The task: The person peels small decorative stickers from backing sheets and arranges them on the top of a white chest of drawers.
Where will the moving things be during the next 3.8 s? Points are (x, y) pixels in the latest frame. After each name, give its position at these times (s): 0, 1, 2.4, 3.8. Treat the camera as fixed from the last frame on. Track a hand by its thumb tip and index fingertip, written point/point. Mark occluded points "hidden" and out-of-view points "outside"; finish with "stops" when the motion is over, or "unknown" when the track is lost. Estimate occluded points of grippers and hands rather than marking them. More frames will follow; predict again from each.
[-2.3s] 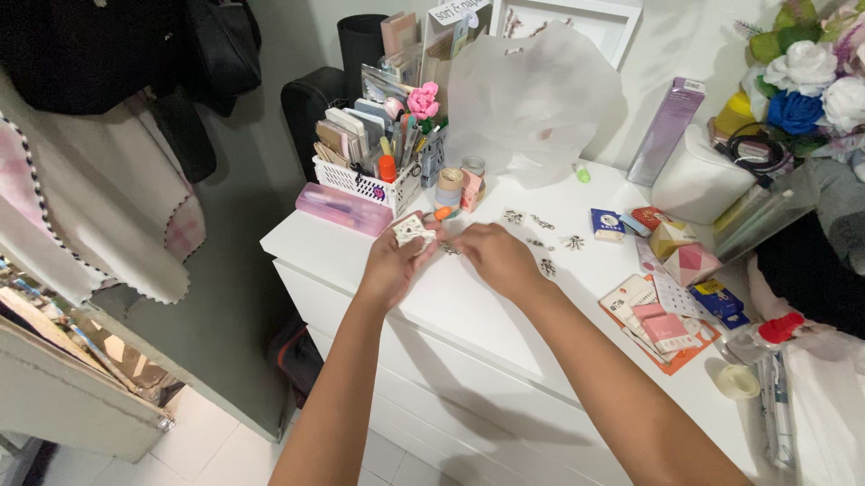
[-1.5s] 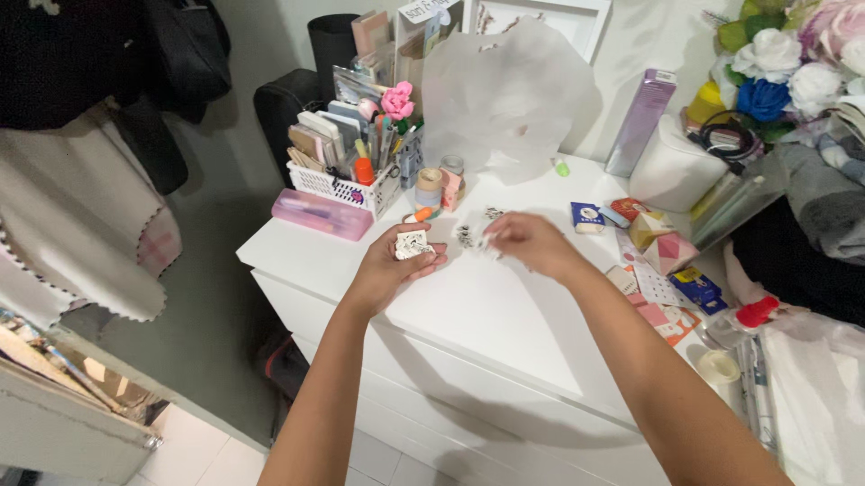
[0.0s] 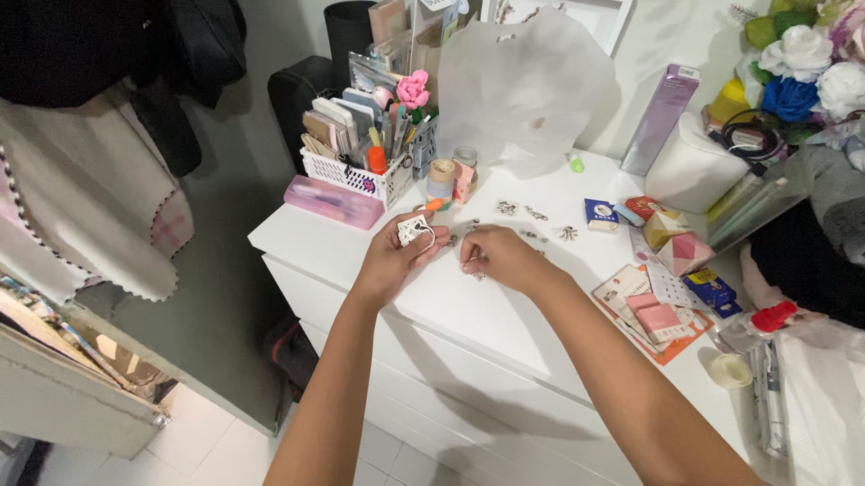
stack of small stickers: (415, 232) (424, 235) (423, 233) (430, 240)
large black rose sticker: hidden hidden (495, 241) (471, 236)
left hand: (429, 234)/(431, 214) (435, 247)/(439, 220) (428, 234)/(436, 224) (437, 241)/(444, 234)
right hand: (466, 272)/(469, 262) (443, 246)/(447, 231) (494, 237)/(489, 230) (481, 237)/(477, 229)

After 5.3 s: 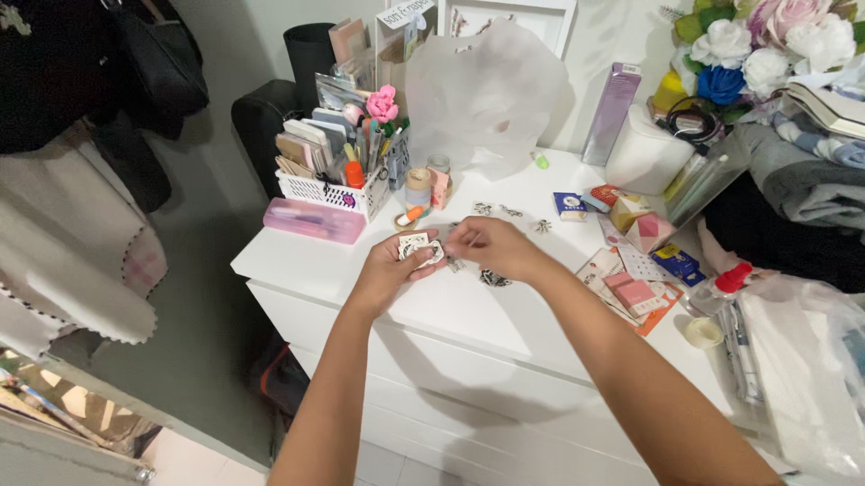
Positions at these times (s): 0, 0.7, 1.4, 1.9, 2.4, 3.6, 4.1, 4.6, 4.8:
stack of small stickers: (419, 248) (400, 237) (406, 239) (389, 233) (390, 239) (373, 232) stops
small black-and-white sticker: hidden (497, 237) (508, 233) (445, 249) (419, 264) stops
left hand: (428, 251)/(436, 234) (407, 243)/(408, 223) (415, 244)/(418, 230) (396, 237)/(396, 221) (400, 243)/(402, 231) (384, 237)/(380, 221) (381, 236)/(376, 225) (381, 236)/(376, 225) (388, 242)/(385, 228)
right hand: (452, 252)/(452, 248) (503, 224)/(497, 222) (516, 229)/(512, 227) (456, 245)/(451, 239) (412, 225)/(411, 217) (424, 220)/(414, 195) (423, 242)/(410, 225) (406, 253)/(404, 236) (393, 237)/(393, 217)

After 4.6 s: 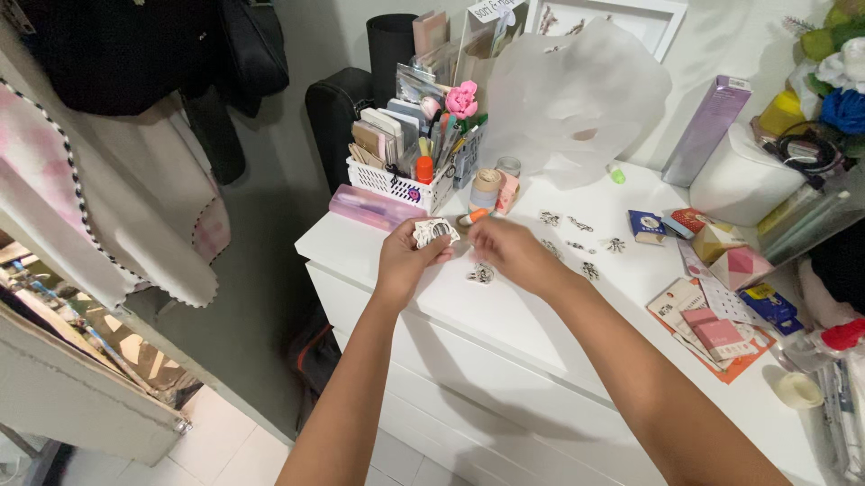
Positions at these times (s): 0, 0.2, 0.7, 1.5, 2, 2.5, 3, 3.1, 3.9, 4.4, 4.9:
stack of small stickers: (434, 234) (438, 237) (406, 222) (415, 224) (410, 223) (412, 228) (408, 222) (408, 220) (401, 219) (407, 223) (476, 223)
round dark-print sticker: hidden hidden (464, 227) (444, 249) (444, 249) (444, 249) (444, 249) (444, 249) (444, 249) hidden hidden
round black-and-white sticker: hidden hidden hidden hidden (441, 216) (439, 221) (451, 235) (451, 239) (447, 238) (450, 255) (450, 255)
left hand: (446, 237)/(441, 224) (453, 244)/(450, 229) (412, 222)/(416, 214) (427, 226)/(424, 218) (424, 223)/(425, 222) (428, 227)/(431, 223) (415, 220)/(419, 216) (415, 220)/(419, 215) (408, 217)/(410, 212) (414, 222)/(417, 217) (494, 223)/(496, 217)
right hand: (471, 258)/(471, 240) (459, 240)/(462, 219) (464, 226)/(460, 219) (434, 224)/(440, 220) (448, 211)/(448, 211) (447, 217)/(445, 211) (462, 232)/(457, 226) (459, 235)/(456, 230) (455, 234)/(454, 227) (451, 241)/(451, 224) (552, 217)/(549, 212)

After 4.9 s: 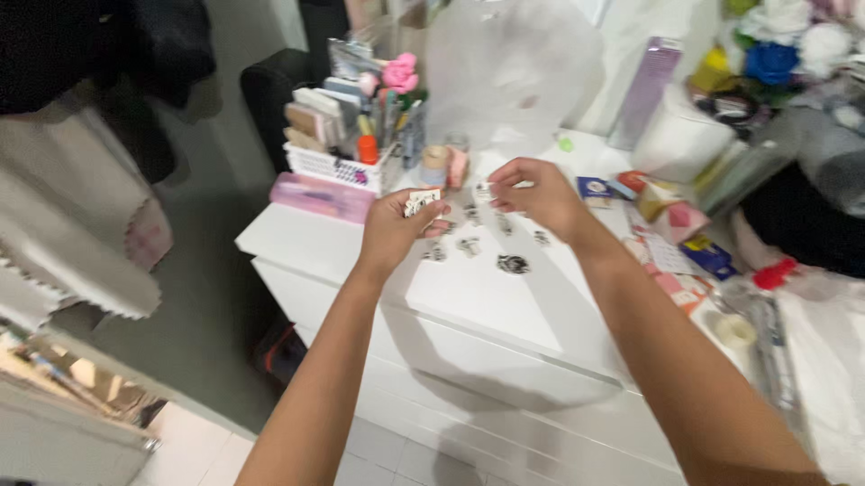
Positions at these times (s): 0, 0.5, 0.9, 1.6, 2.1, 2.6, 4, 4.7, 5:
stack of small stickers: (422, 204) (439, 203) (433, 192) (460, 186) (424, 185) (344, 207) (356, 215) (374, 211) (375, 214)
round white floral sticker: (482, 193) (566, 205) (555, 206) (579, 193) (545, 203) (464, 208) (447, 214) (481, 224) (462, 226)
left hand: (439, 202)/(441, 196) (441, 195)/(448, 189) (435, 197)/(444, 185) (468, 188)/(469, 177) (432, 186)/(433, 177) (353, 205)/(352, 198) (363, 215)/(364, 203) (381, 210)/(380, 199) (383, 214)/(382, 204)
right hand: (495, 191)/(493, 186) (571, 205)/(565, 197) (562, 209)/(554, 198) (584, 197)/(572, 185) (554, 206)/(541, 194) (476, 211)/(461, 201) (458, 209)/(454, 206) (482, 225)/(475, 216) (472, 223)/(465, 220)

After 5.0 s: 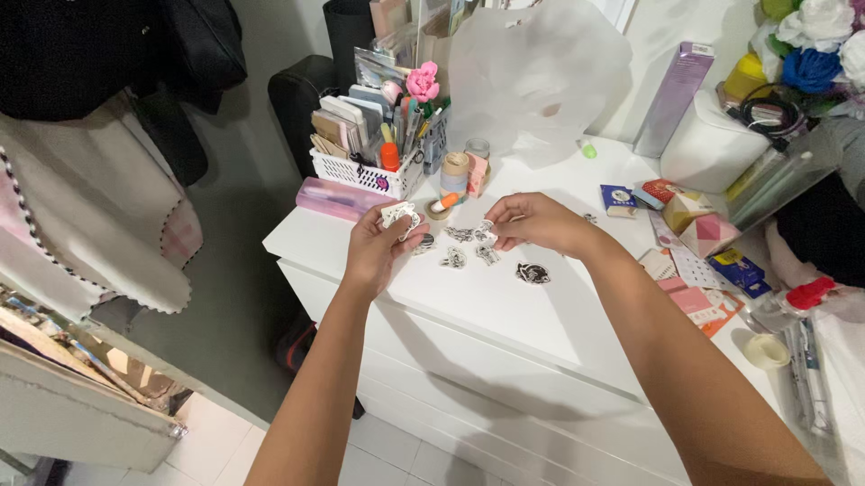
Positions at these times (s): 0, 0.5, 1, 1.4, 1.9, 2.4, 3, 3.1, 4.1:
stack of small stickers: (399, 217) (398, 217) (400, 219) (446, 221) (454, 232) (429, 226) (409, 228) stops
round white floral sticker: (485, 232) (486, 249) (482, 282) stops
round white floral sticker: hidden hidden hidden hidden (494, 234) (479, 282) (490, 259) (488, 267) (475, 262)
left hand: (406, 217)/(406, 208) (404, 217)/(405, 207) (404, 219)/(404, 207) (455, 227)/(457, 212) (471, 242)/(475, 232) (443, 233)/(447, 221) (423, 232)/(425, 218) stops
right hand: (495, 229)/(488, 226) (503, 245)/(499, 244) (492, 266)/(495, 255) (486, 229)/(481, 218) (498, 232)/(496, 233) (478, 282)/(479, 273) (497, 253)/(489, 249) (491, 260)/(485, 259) (485, 262)/(484, 261)

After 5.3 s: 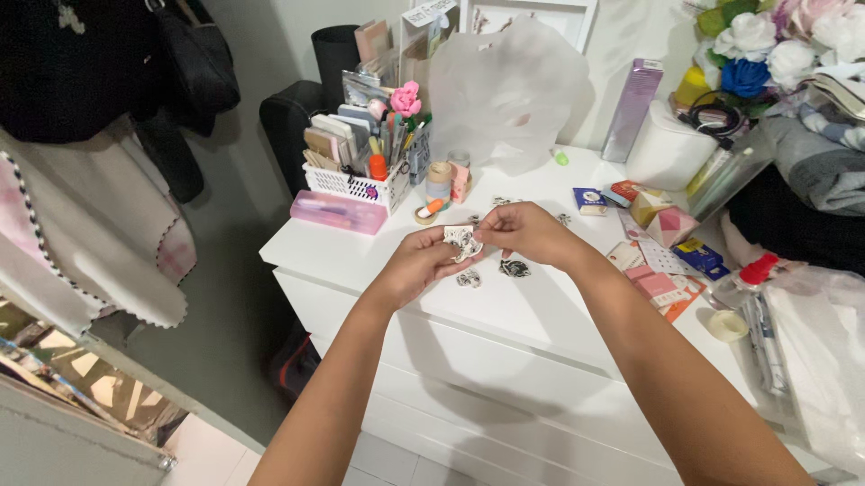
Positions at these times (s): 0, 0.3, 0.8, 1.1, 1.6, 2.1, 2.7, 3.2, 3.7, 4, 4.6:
stack of small stickers: (459, 240) (466, 237) (418, 238) (407, 242) (466, 251) (486, 242) (536, 241) (521, 238) (500, 235) (498, 234) (505, 235)
round white floral sticker: (472, 246) (478, 245) (476, 265) (465, 283) stops
small black sprig sticker: hidden hidden hidden hidden hidden (547, 258) (568, 279) stops
black-and-white leafy sticker: hidden hidden hidden hidden hidden hidden (556, 251) (564, 255) (577, 272) (580, 276) (572, 273)
left hand: (457, 245)/(474, 234) (470, 244)/(480, 233) (422, 246)/(431, 234) (413, 251)/(421, 238) (472, 259)/(480, 240) (492, 245)/(500, 234) (545, 245)/(550, 234) (534, 242)/(537, 233) (511, 235)/(513, 227) (510, 233)/(511, 225) (517, 236)/(517, 228)
right hand: (478, 237)/(482, 241) (489, 242)/(491, 239) (479, 259)/(475, 257) (465, 283)/(464, 271) (480, 249)/(475, 238) (547, 251)/(543, 248) (554, 237)/(550, 229) (564, 247)/(552, 222) (558, 267)/(555, 260) (565, 273)/(550, 239) (545, 243)/(539, 234)

